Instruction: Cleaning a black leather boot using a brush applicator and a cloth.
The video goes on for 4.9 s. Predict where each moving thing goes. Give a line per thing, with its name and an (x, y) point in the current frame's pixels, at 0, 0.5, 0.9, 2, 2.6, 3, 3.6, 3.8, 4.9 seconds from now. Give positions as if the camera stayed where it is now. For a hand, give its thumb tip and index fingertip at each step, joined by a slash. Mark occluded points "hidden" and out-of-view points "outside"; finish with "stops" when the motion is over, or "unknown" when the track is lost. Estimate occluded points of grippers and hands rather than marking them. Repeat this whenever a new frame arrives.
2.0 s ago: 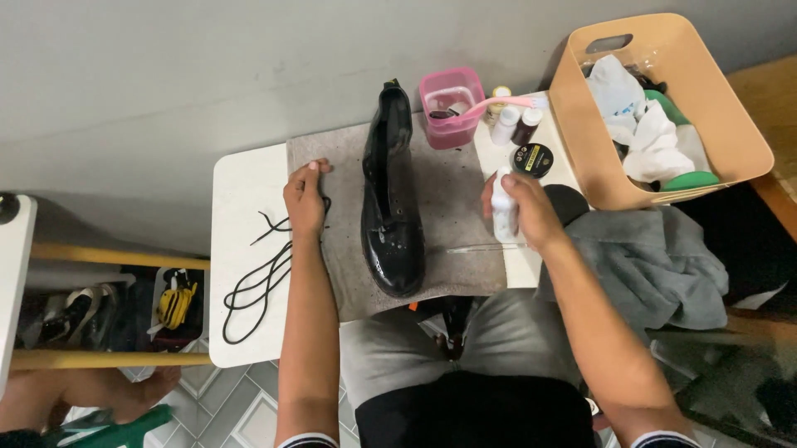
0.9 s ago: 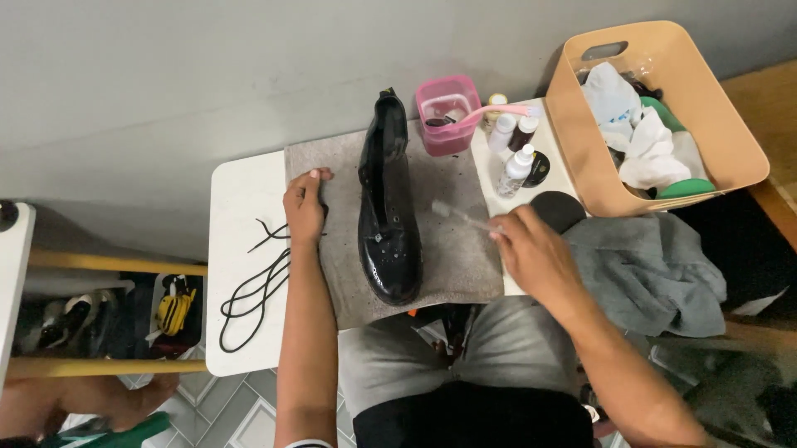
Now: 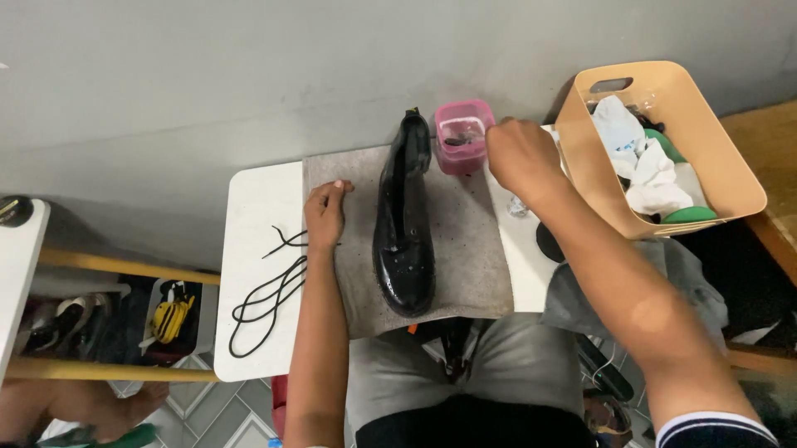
clear toothbrush: (482, 137) (472, 219) (432, 255) (407, 284) (435, 310) (433, 306) (434, 261) (425, 254) (395, 255)
right hand: (508, 153)/(505, 161) (496, 233)/(486, 224) (451, 261)/(445, 262) (420, 271)/(428, 276) (453, 307)/(447, 310) (448, 310)/(441, 312) (452, 271)/(445, 271) (443, 264)/(441, 262) (409, 254)/(420, 267)

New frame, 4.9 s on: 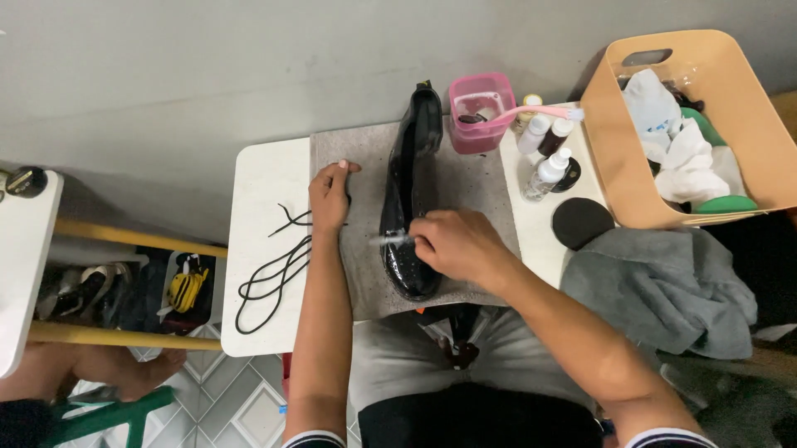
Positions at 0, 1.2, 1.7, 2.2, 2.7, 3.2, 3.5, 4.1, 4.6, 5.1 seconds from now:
clear toothbrush: (402, 238) (435, 276) (456, 278) (456, 287) (468, 278) (461, 275) (463, 251) (452, 243) (428, 245) (427, 254)
right hand: (418, 237)/(428, 251) (454, 276)/(457, 285) (476, 290)/(467, 287) (478, 289)/(471, 287) (492, 276)/(483, 276) (483, 275)/(478, 273) (481, 267)/(475, 262) (471, 255)/(465, 253) (442, 256)/(441, 255) (443, 263)/(448, 272)

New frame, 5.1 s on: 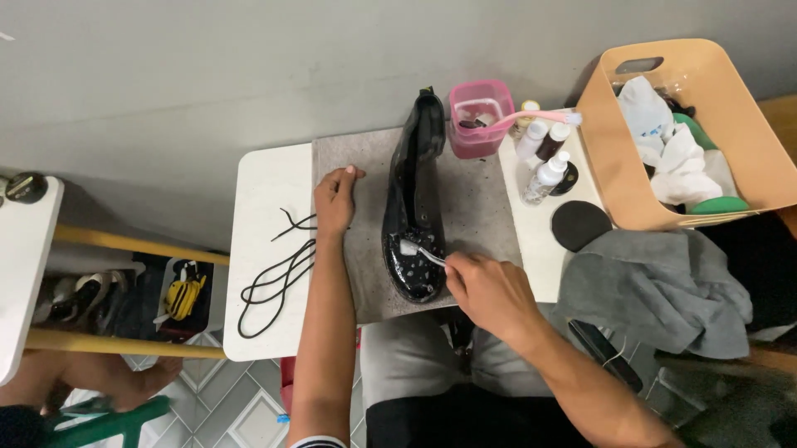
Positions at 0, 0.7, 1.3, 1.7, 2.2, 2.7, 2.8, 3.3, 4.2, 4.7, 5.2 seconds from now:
clear toothbrush: (431, 256) (425, 240) (392, 252) (418, 289) (434, 299) (456, 295) (459, 296) (463, 285) (441, 264) (427, 258) (419, 273)
right hand: (447, 265)/(451, 274) (447, 254)/(447, 257) (415, 249)/(421, 258) (436, 279)/(441, 283) (454, 299)/(460, 301) (479, 296)/(475, 297) (482, 293)/(478, 293) (489, 283)/(483, 283) (465, 270)/(460, 272) (444, 274)/(444, 278) (436, 284)/(440, 292)

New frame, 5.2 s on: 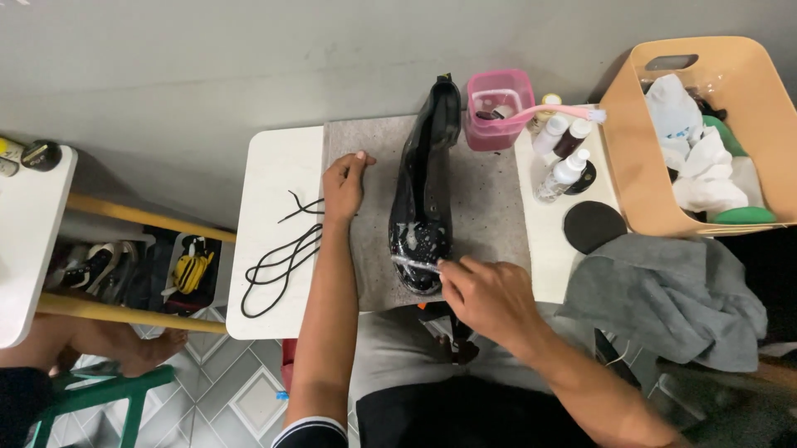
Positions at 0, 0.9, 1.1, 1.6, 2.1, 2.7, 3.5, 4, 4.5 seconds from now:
clear toothbrush: (425, 265) (412, 228) (406, 244) (419, 235) (449, 259) (473, 254) (482, 262) (478, 245) (458, 263)
right hand: (442, 277)/(445, 285) (430, 236)/(437, 243) (424, 238)/(431, 243) (441, 245)/(439, 245) (472, 254)/(469, 255) (493, 261)/(486, 257) (503, 262)/(500, 257) (495, 258)/(489, 253) (481, 267)/(473, 265)

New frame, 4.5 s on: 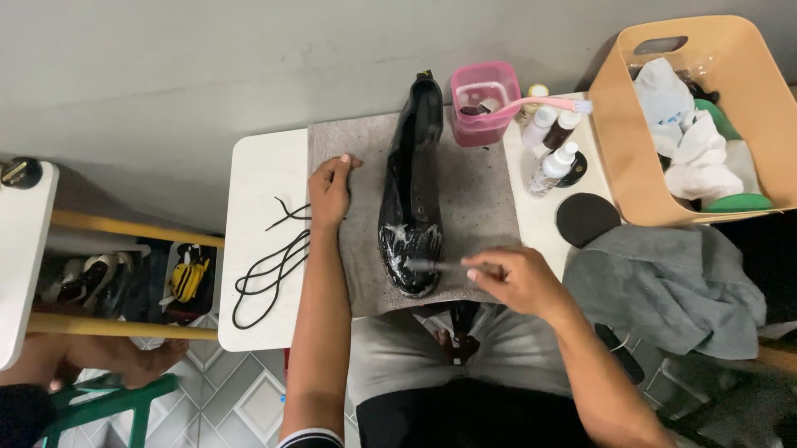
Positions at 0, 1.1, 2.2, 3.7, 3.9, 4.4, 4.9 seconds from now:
black leather boot: (412, 192) (412, 192) (382, 175) (366, 178) (368, 179) (373, 177) (375, 177)
clear toothbrush: (448, 266) (479, 255) (457, 178) (434, 237) (431, 243) (420, 270) (436, 213)
left hand: (346, 149)/(359, 158) (353, 158)/(358, 161) (340, 177)/(337, 185) (330, 180)/(320, 174) (329, 180)/(319, 175) (334, 180)/(334, 177) (335, 179)/(339, 177)
right hand: (472, 269)/(464, 267) (502, 263)/(495, 255) (483, 193)/(474, 185) (451, 246)/(445, 249) (450, 251)/(445, 253) (446, 264)/(443, 270) (456, 224)/(453, 228)

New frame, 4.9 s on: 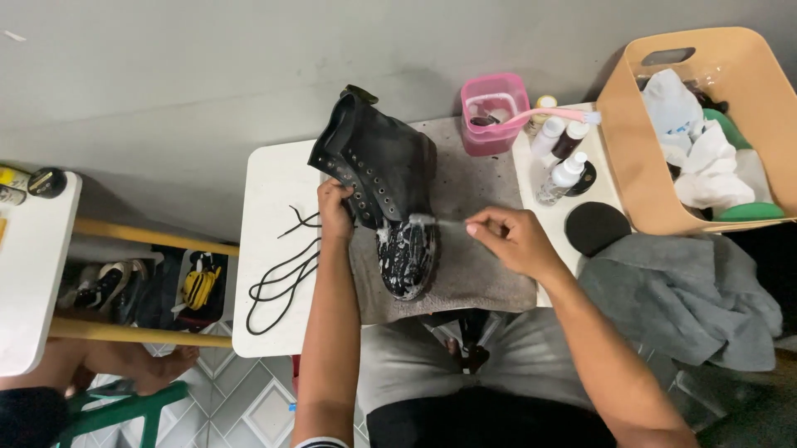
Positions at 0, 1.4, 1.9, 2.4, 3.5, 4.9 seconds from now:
black leather boot: (389, 187) (372, 189) (373, 188) (381, 187) (411, 199) (416, 195)
clear toothbrush: (451, 223) (444, 212) (443, 217) (445, 230) (447, 250) (404, 251)
left hand: (350, 189)/(353, 187) (333, 190)/(330, 188) (333, 191)/(332, 187) (341, 188)/(339, 186) (384, 187)/(377, 180) (360, 172)/(367, 175)
right hand: (470, 234)/(467, 237) (457, 220)/(454, 224) (460, 215)/(456, 218) (457, 221)/(456, 226) (463, 257)/(466, 269) (423, 239)/(447, 260)

